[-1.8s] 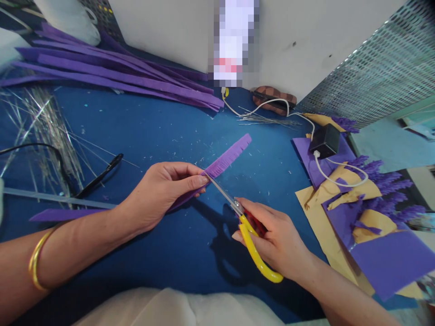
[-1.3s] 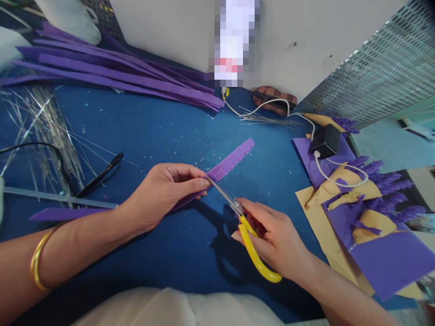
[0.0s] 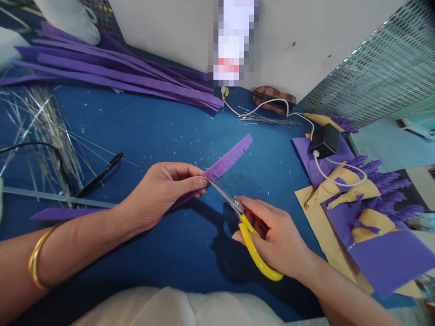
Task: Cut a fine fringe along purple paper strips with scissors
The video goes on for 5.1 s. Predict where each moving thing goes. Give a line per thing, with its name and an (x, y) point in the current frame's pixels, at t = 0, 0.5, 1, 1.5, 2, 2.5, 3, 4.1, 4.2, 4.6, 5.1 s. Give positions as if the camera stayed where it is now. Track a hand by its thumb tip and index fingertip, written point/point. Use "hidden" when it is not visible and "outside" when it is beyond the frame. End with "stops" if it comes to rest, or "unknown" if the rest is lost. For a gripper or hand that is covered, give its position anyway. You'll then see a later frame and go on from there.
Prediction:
left hand: (212, 182)/(208, 186) (212, 180)/(209, 186) (211, 182)/(209, 191) (213, 181)/(209, 187) (211, 178)/(207, 183) (211, 176)/(205, 184) (212, 177)/(206, 184) (213, 180)/(209, 187) (213, 180)/(208, 188) (212, 180)/(207, 189) (206, 172)/(204, 181)
right hand: (232, 233)/(231, 201) (233, 231)/(231, 202) (232, 231)/(230, 202) (234, 230)/(229, 213) (233, 236)/(230, 202) (234, 232)/(228, 201) (232, 232)/(228, 201) (230, 233)/(226, 208) (231, 232)/(227, 212) (231, 232)/(228, 215) (241, 230)/(236, 199)

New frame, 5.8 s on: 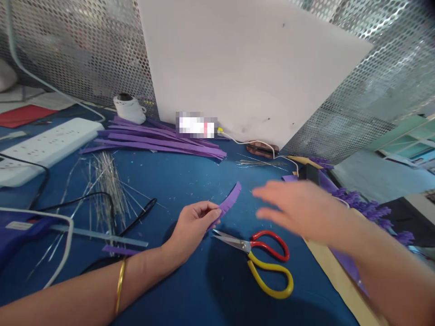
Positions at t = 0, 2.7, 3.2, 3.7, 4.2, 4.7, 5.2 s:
fringed purple paper strip: (224, 207) (228, 213) (228, 213) (228, 213) (228, 210) (222, 197) (217, 194)
scissors with red and yellow handles: (253, 252) (253, 252) (253, 252) (253, 252) (253, 252) (252, 249) (268, 262)
smartphone with lit screen: (196, 126) (236, 121) (237, 122) stops
left hand: (225, 208)/(223, 218) (227, 213)/(225, 224) (228, 212)/(225, 224) (228, 213)/(226, 224) (228, 212)/(224, 222) (223, 203)/(218, 206) (219, 199)/(215, 203)
right hand: (256, 209)/(253, 200) (238, 136)/(237, 136) unknown

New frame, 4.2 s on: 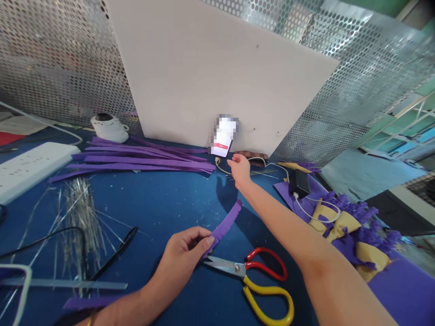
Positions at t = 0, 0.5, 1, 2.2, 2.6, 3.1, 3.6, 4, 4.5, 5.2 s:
fringed purple paper strip: (218, 234) (211, 219) (206, 217) (212, 226) (214, 231) (216, 232) (220, 236) (219, 234) (221, 237) (222, 238)
scissors with red and yellow handles: (247, 274) (249, 275) (267, 286) (254, 269) (251, 271) (250, 271) (250, 273) (250, 272) (250, 274) (253, 275)
left hand: (217, 236)/(215, 248) (212, 226)/(208, 229) (208, 222)/(204, 226) (214, 233)/(208, 230) (217, 238)/(210, 232) (219, 242)/(217, 249) (220, 246)/(220, 253) (220, 245)/(218, 253) (217, 247)/(220, 260) (222, 246)/(221, 254)
right hand: (227, 155)/(229, 153) (272, 294)/(251, 262) (290, 306)/(260, 261) (242, 299)/(242, 263) (240, 298)/(239, 264) (236, 293)/(238, 263) (235, 299)/(238, 267) (235, 292)/(238, 269) (234, 298)/(238, 270) (237, 299)/(242, 283)

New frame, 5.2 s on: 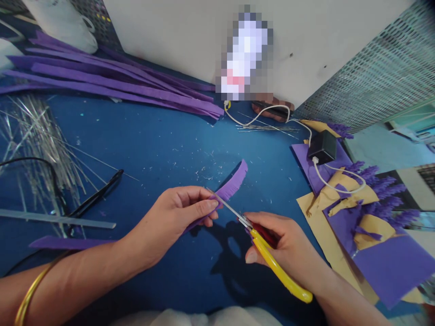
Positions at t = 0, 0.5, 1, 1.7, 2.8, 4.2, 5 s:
right hand: (234, 253)/(239, 235) (232, 260)/(236, 223) (230, 257)/(236, 228) (230, 248)/(231, 220) (232, 251)/(235, 219) stops

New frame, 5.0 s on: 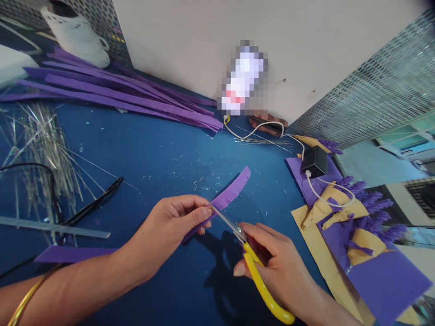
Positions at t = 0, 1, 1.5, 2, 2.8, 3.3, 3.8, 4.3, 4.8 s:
right hand: (227, 268)/(230, 234) (229, 267)/(230, 238) (228, 272)/(233, 252) (229, 267)/(231, 231) (230, 266)/(232, 236) (227, 268)/(232, 233) (228, 264)/(232, 234) (228, 268)/(234, 248) (229, 271)/(232, 231)

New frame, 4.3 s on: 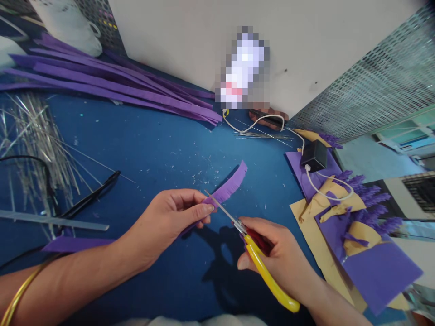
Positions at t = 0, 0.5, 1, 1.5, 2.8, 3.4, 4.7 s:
right hand: (227, 259)/(232, 240) (227, 262)/(230, 224) (228, 256)/(231, 228) (227, 255)/(230, 225) (226, 255)/(233, 238) (228, 258)/(230, 225) (226, 255)/(230, 224)

